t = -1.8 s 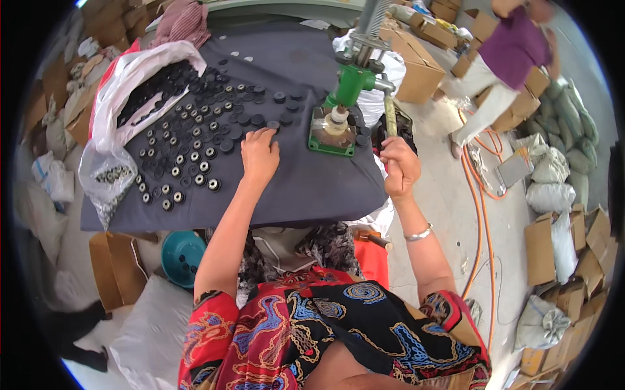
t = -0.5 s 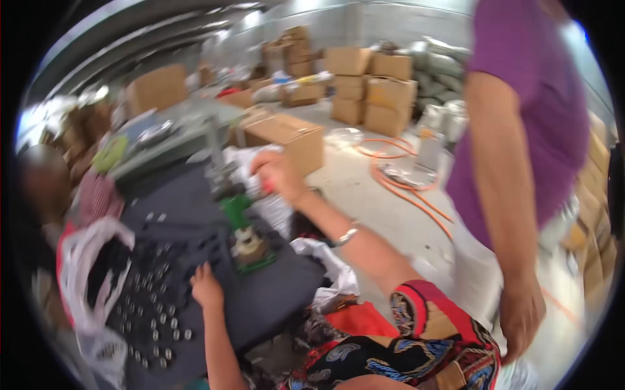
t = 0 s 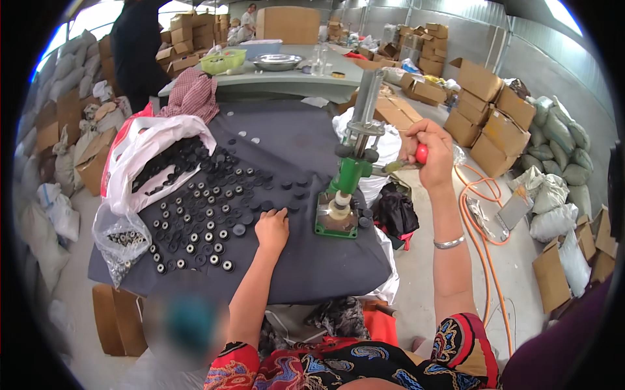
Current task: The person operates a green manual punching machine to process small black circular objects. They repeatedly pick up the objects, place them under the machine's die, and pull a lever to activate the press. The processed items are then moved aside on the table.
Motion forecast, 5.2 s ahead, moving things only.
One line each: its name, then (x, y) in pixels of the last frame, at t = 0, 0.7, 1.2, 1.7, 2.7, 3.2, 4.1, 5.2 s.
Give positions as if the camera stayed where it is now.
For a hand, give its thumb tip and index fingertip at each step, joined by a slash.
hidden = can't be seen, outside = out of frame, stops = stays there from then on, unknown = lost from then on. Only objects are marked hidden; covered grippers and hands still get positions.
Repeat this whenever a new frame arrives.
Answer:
press lever with red knob: (403, 163) (402, 162) (402, 163) (397, 185) (401, 167) (400, 169) (402, 154) (387, 208)
plain black round cap: (279, 212) (322, 205) (333, 203) (334, 205) hidden hidden hidden hidden
plain black round cap: (294, 207) (294, 207) (294, 207) (294, 207) (290, 217) (289, 223) (330, 206) (322, 203)
left hand: (285, 220)/(285, 210) (323, 212)/(316, 189) (335, 210)/(326, 185) (338, 210)/(323, 185) (304, 235)/(295, 218) (287, 227)/(284, 210) (332, 213)/(323, 188) (322, 211)/(320, 192)
right hand: (421, 133)/(408, 135) (421, 127)/(407, 130) (421, 130)/(407, 132) (414, 174)/(401, 175) (424, 138)/(410, 136) (421, 137)/(407, 137) (424, 113)/(411, 118) (384, 234)/(378, 232)

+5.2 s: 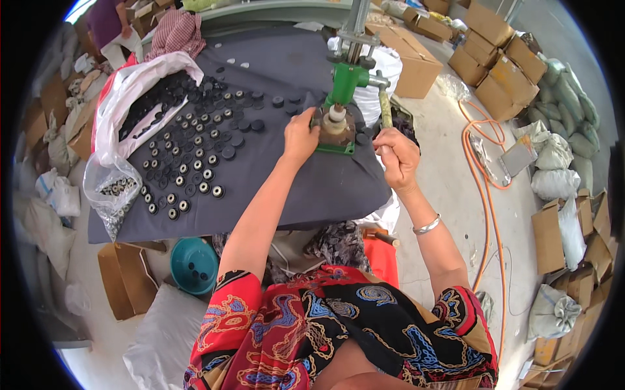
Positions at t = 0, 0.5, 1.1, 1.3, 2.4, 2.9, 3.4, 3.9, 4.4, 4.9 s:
press lever with red knob: (387, 117) (399, 79) (401, 70) (400, 71) (384, 118) (394, 80) (401, 73) stops
plain black round cap: (291, 109) (292, 108) (294, 107) (295, 106) (327, 122) hidden hidden hidden hidden hidden
left hand: (317, 127)/(314, 108) (297, 115)/(289, 106) (297, 115)/(288, 103) (302, 116)/(291, 97) (334, 130)/(320, 100) (285, 112)/(284, 98) (301, 109)/(297, 103) (300, 142)/(299, 126) stops
right hand: (384, 146)/(377, 143) (423, 53)/(408, 55) (422, 41)/(406, 40) (422, 40)/(404, 40) (384, 151)/(376, 148) (416, 60)/(400, 62) (428, 41)/(411, 43) (426, 36)/(409, 38) stops

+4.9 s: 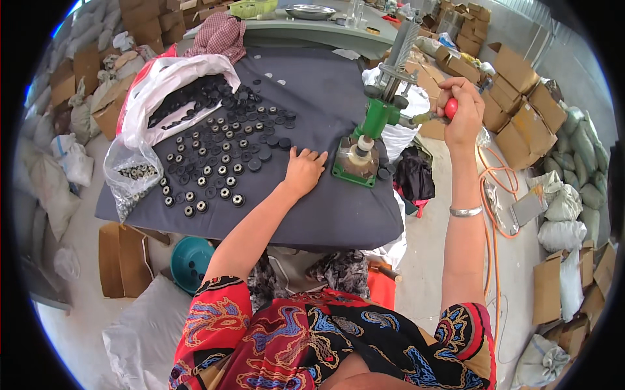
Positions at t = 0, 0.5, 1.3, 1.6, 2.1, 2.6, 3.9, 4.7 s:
press lever with red knob: (430, 116) (430, 116) (429, 116) (424, 125) (412, 150) (423, 127) stops
plain black round cap: hidden (318, 161) (357, 149) (354, 148) hidden hidden hidden hidden
black disc with metal center: (237, 199) (237, 199) (237, 199) (237, 199) (237, 199) (259, 197) (265, 198) (265, 198)
left hand: (320, 168)/(324, 153) (320, 165)/(322, 145) (361, 155)/(351, 124) (360, 154)/(347, 124) (310, 176)/(309, 157) (267, 212)/(266, 197) (223, 194)/(220, 183) (243, 219)/(234, 190)
right hand: (455, 87)/(440, 86) (454, 85)/(438, 83) (453, 87)/(437, 85) (448, 109)/(432, 108) (415, 173)/(406, 170) (451, 108)/(436, 106) (455, 101)/(440, 98) (458, 101)/(443, 96)

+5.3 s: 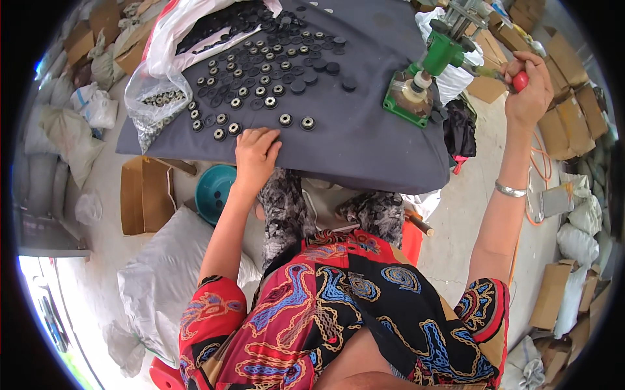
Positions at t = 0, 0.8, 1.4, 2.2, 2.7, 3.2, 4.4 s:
press lever with red knob: (496, 74) (495, 74) (498, 61) (498, 62) (486, 81) (484, 84) (495, 73)
black disc with metal center: (285, 119) (293, 115) (299, 112) (418, 84) (416, 84) hidden hidden
black disc with metal center: (233, 128) (233, 128) (233, 128) (233, 128) (233, 128) (233, 128) (261, 124)
left hand: (277, 144)/(276, 130) (288, 127)/(287, 112) (288, 121)/(285, 104) (410, 93)/(405, 63) (414, 94)/(404, 63) (311, 108)/(310, 90) (256, 106)/(252, 94)
right hand: (529, 62)/(514, 52) (529, 63)/(514, 52) (528, 36)/(515, 33) (525, 38)/(510, 32) (504, 91)/(491, 86) (506, 87)/(494, 81) (521, 61)/(507, 56)

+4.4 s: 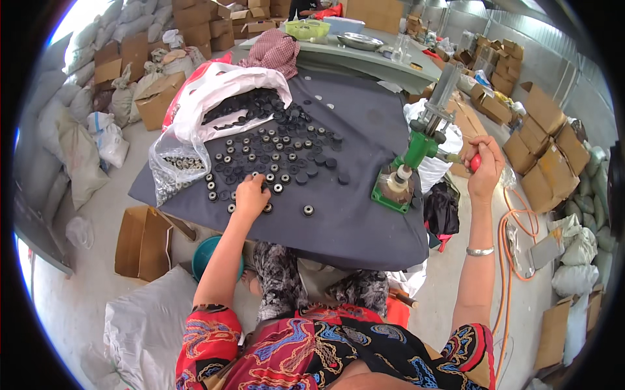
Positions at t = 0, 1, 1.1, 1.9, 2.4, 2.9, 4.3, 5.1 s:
press lever with red knob: (461, 160) (461, 160) (460, 159) (461, 160) (459, 162) (457, 160) (461, 161) (466, 147)
left hand: (265, 190)/(263, 179) (303, 214)/(304, 204) (306, 213)/(308, 202) (311, 218)/(310, 208) stops
right hand: (482, 143)/(471, 143) (486, 142)/(474, 138) (485, 141)/(473, 137) (482, 147)/(471, 147) (481, 149)/(470, 150) (481, 149)/(470, 148) (483, 148)/(473, 145) (491, 110)/(479, 108)

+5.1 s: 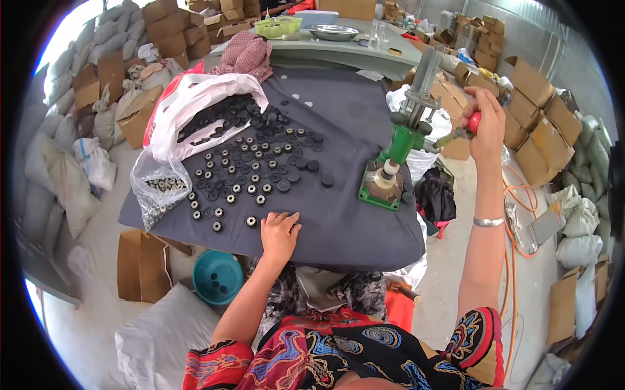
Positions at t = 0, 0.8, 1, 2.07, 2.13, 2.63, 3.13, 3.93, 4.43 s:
press lever with red knob: (454, 136) (451, 133) (452, 134) (431, 185) (434, 182) (451, 148) (451, 142) (453, 130) (453, 133)
plain black round cap: (327, 181) (327, 181) (327, 181) (327, 181) (327, 181) hidden hidden (331, 189) (379, 174)
left hand: (298, 227)/(297, 215) (372, 184)/(367, 161) (379, 182)/(375, 158) (375, 184)/(371, 157) (366, 185)/(365, 161) (332, 190)/(334, 182) (329, 192)/(331, 182) (336, 189)/(336, 179) (379, 180)/(375, 168)
right hand: (478, 92)/(465, 91) (477, 88)/(463, 87) (479, 91)/(466, 88) (430, 206)/(422, 202) (427, 206)/(420, 202) (472, 122)/(460, 120) (474, 108)/(462, 107) (476, 85)/(462, 87) (477, 85)/(464, 87)

